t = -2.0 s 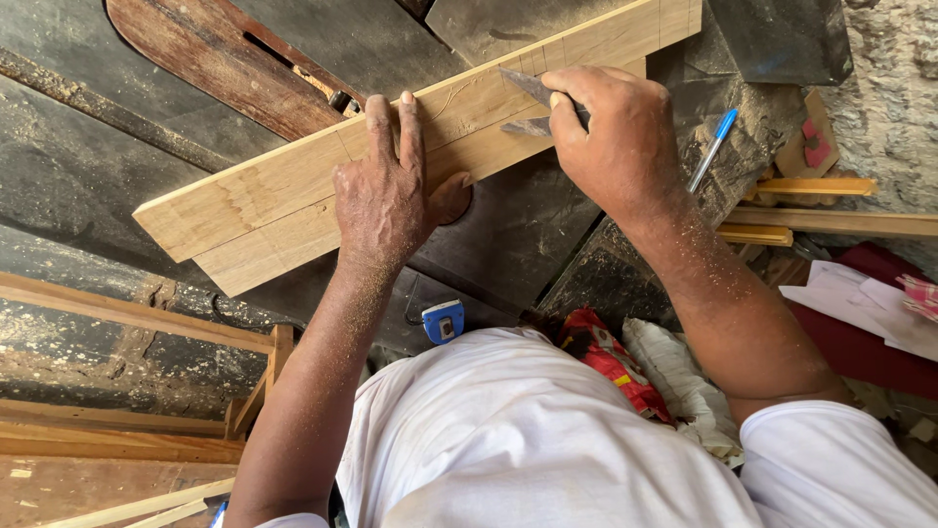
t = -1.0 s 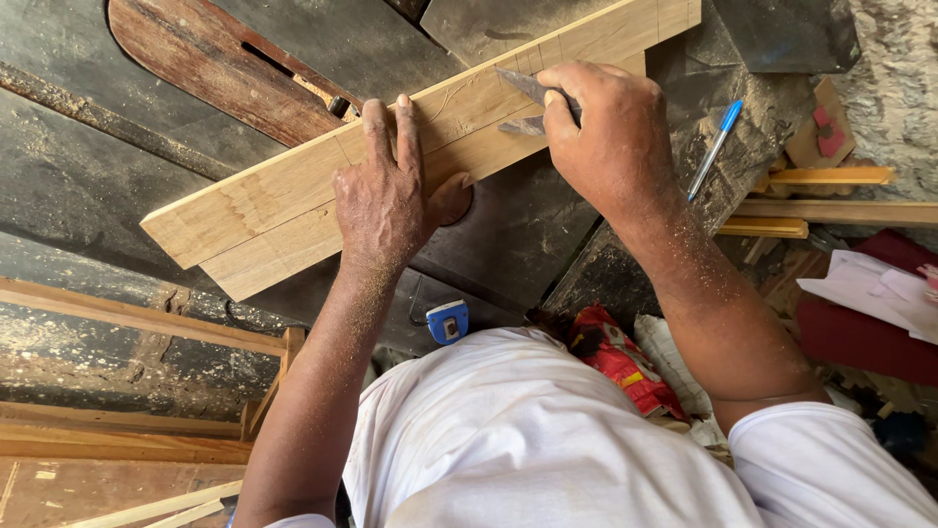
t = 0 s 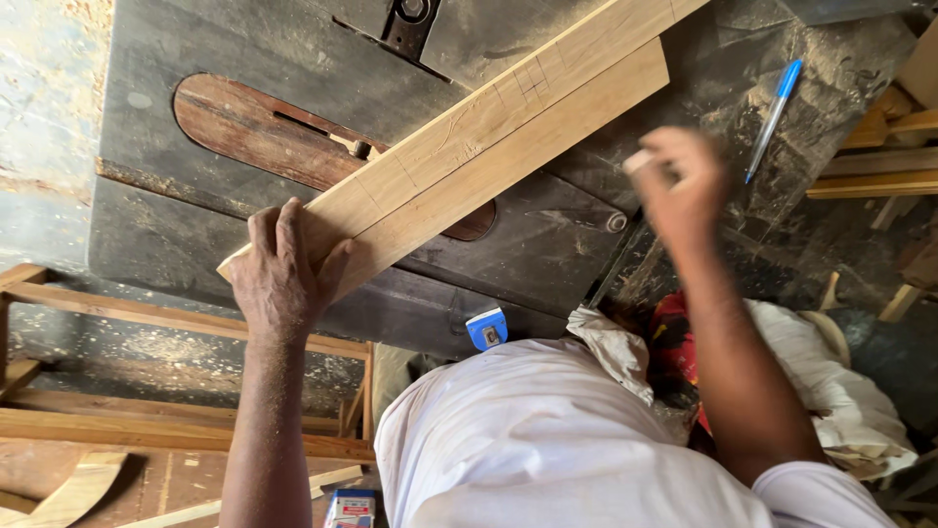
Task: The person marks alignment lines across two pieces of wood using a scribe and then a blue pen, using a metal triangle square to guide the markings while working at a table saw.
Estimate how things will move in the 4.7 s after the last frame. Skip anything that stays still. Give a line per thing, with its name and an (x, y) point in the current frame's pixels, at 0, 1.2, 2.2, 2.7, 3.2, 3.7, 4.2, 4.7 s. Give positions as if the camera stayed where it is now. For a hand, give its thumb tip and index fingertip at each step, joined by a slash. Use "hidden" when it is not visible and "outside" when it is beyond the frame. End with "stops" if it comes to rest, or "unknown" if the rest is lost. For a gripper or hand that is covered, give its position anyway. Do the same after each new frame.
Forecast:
blue ballpoint pen: (772, 119) (545, 125) (534, 99) (530, 106) (532, 112) (525, 110) (516, 114) (511, 121)
long marked wooden board: (469, 129) (473, 119) (454, 144) (455, 143) (453, 139) (452, 136) (456, 137) (461, 136)
left hand: (349, 248)/(288, 201) (334, 234)/(278, 195) (329, 243)/(271, 198) (331, 244)/(272, 199) (331, 238)/(271, 194) (331, 238)/(271, 195) (331, 244)/(273, 194) (334, 247)/(275, 200)
right hand: (644, 163)/(654, 145) (506, 96)/(513, 96) (496, 82)/(505, 79) (490, 89)/(501, 84) (492, 95)/(501, 93) (487, 97)/(497, 92) (477, 104)/(489, 95) (471, 114)/(481, 102)

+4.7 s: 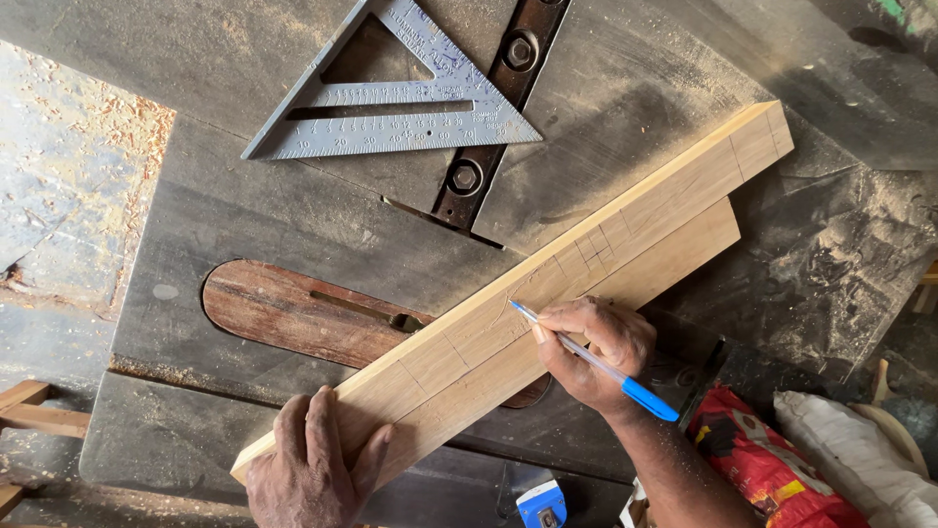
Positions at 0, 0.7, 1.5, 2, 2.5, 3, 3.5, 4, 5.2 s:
blue ballpoint pen: (594, 361) (592, 359) (600, 354) (603, 353) (610, 346) (610, 348) (608, 348) (609, 347) (600, 357)
right hand: (539, 323)/(552, 316) (534, 327)/(544, 324) (547, 310)/(561, 308) (553, 308)/(567, 303) (562, 300)/(574, 297) (565, 298)/(578, 296) (564, 300)/(574, 297) (560, 303)/(570, 300) (543, 320)/(554, 317)

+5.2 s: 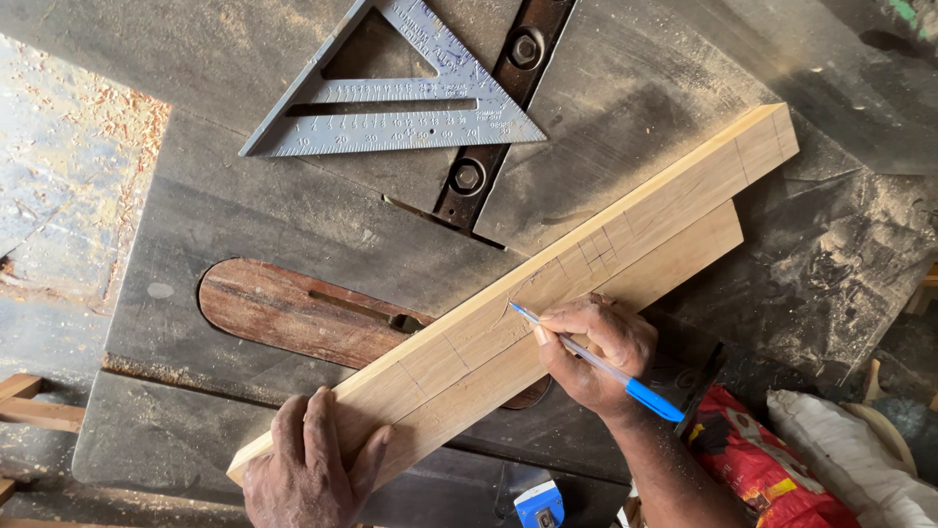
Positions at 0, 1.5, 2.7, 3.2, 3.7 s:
blue ballpoint pen: (596, 361) (724, 278) (561, 360) (548, 358) (558, 356)
long marked wooden board: (516, 301) (505, 327) (491, 336) stops
shorter wooden board: (528, 361) (523, 404) (488, 423) stops
left hand: (382, 433)/(320, 384) (367, 413)/(311, 363) (267, 365)/(187, 364) stops
right hand: (540, 323)/(551, 320) (656, 302)/(669, 237) (489, 349)/(494, 343) (478, 348)/(483, 343) (489, 350)/(490, 346)

